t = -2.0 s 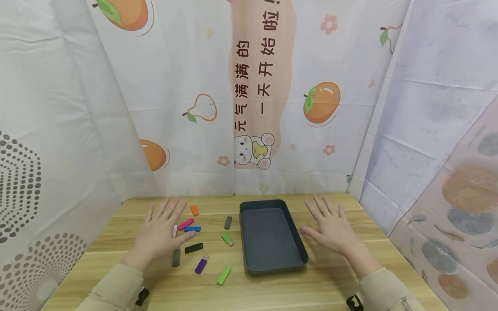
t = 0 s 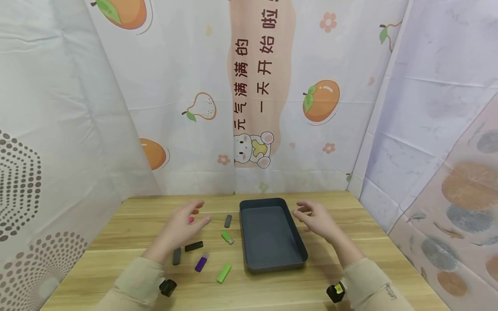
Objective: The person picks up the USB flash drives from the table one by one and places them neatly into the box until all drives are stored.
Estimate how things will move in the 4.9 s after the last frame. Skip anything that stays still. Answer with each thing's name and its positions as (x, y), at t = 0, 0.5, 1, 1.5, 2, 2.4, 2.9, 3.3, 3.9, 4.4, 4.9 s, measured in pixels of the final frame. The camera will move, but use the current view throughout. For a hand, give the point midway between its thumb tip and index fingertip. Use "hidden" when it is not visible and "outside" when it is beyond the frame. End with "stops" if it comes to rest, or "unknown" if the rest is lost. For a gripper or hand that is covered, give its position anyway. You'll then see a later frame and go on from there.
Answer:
left hand: (204, 211) (208, 214) (210, 218) (214, 220) (213, 218) (211, 215) (204, 214) (195, 213) (182, 216) (175, 222) (166, 227)
right hand: (294, 210) (292, 216) (290, 223) (293, 226) stops

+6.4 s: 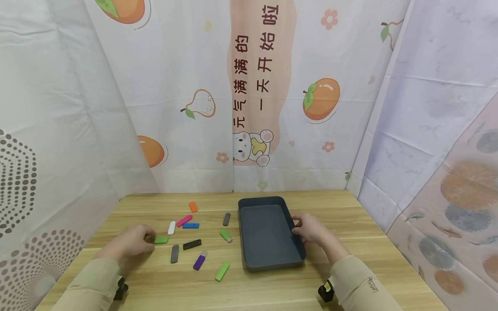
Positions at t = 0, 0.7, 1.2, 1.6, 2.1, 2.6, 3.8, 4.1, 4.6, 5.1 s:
green USB flash drive: (160, 240) (160, 241) (160, 239) (160, 237) (164, 228) (178, 221) (211, 215) (219, 213) (232, 206) (243, 202)
left hand: (150, 245) (147, 247) (148, 246) (148, 244) (153, 236) (168, 229) (203, 220) (212, 218) (224, 212) (235, 207)

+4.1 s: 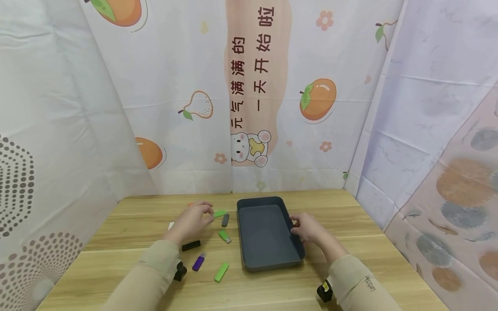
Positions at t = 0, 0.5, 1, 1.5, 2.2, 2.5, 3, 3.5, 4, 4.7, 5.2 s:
green USB flash drive: (218, 213) (230, 207) (242, 203) (250, 202) (250, 207) (250, 207) (249, 211) stops
left hand: (211, 219) (223, 213) (234, 208) (242, 206) (242, 210) (241, 210) (238, 210) (237, 211) (237, 211) (242, 201) (240, 188)

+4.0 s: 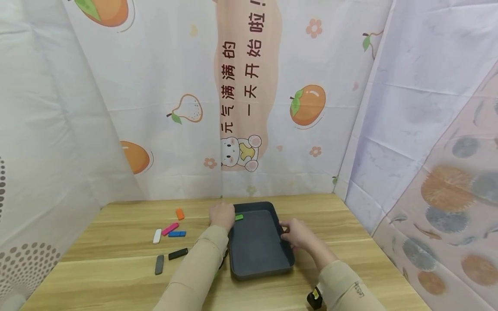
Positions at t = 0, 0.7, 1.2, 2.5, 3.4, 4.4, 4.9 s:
left hand: (227, 217) (232, 206) (230, 193) (193, 193) (167, 214) (160, 248) (152, 261)

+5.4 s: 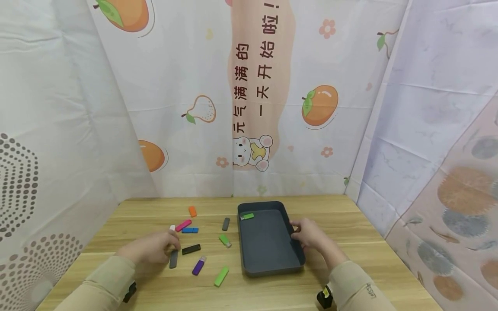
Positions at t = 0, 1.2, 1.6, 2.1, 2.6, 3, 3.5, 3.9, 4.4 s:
gray USB flash drive: (174, 259) (176, 261) (178, 259) (180, 258) (185, 244) (187, 240) (195, 231) (202, 226) (212, 220)
left hand: (167, 259) (167, 263) (167, 263) (170, 262) (175, 250) (178, 246) (185, 237) (192, 231) (203, 224)

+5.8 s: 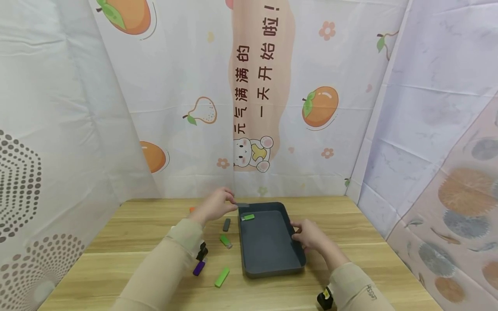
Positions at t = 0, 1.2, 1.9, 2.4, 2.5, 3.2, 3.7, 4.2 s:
gray USB flash drive: (242, 206) (249, 217) stops
left hand: (234, 210) (244, 220) (242, 223) (239, 221) (238, 220) (238, 219) (237, 214) (233, 210)

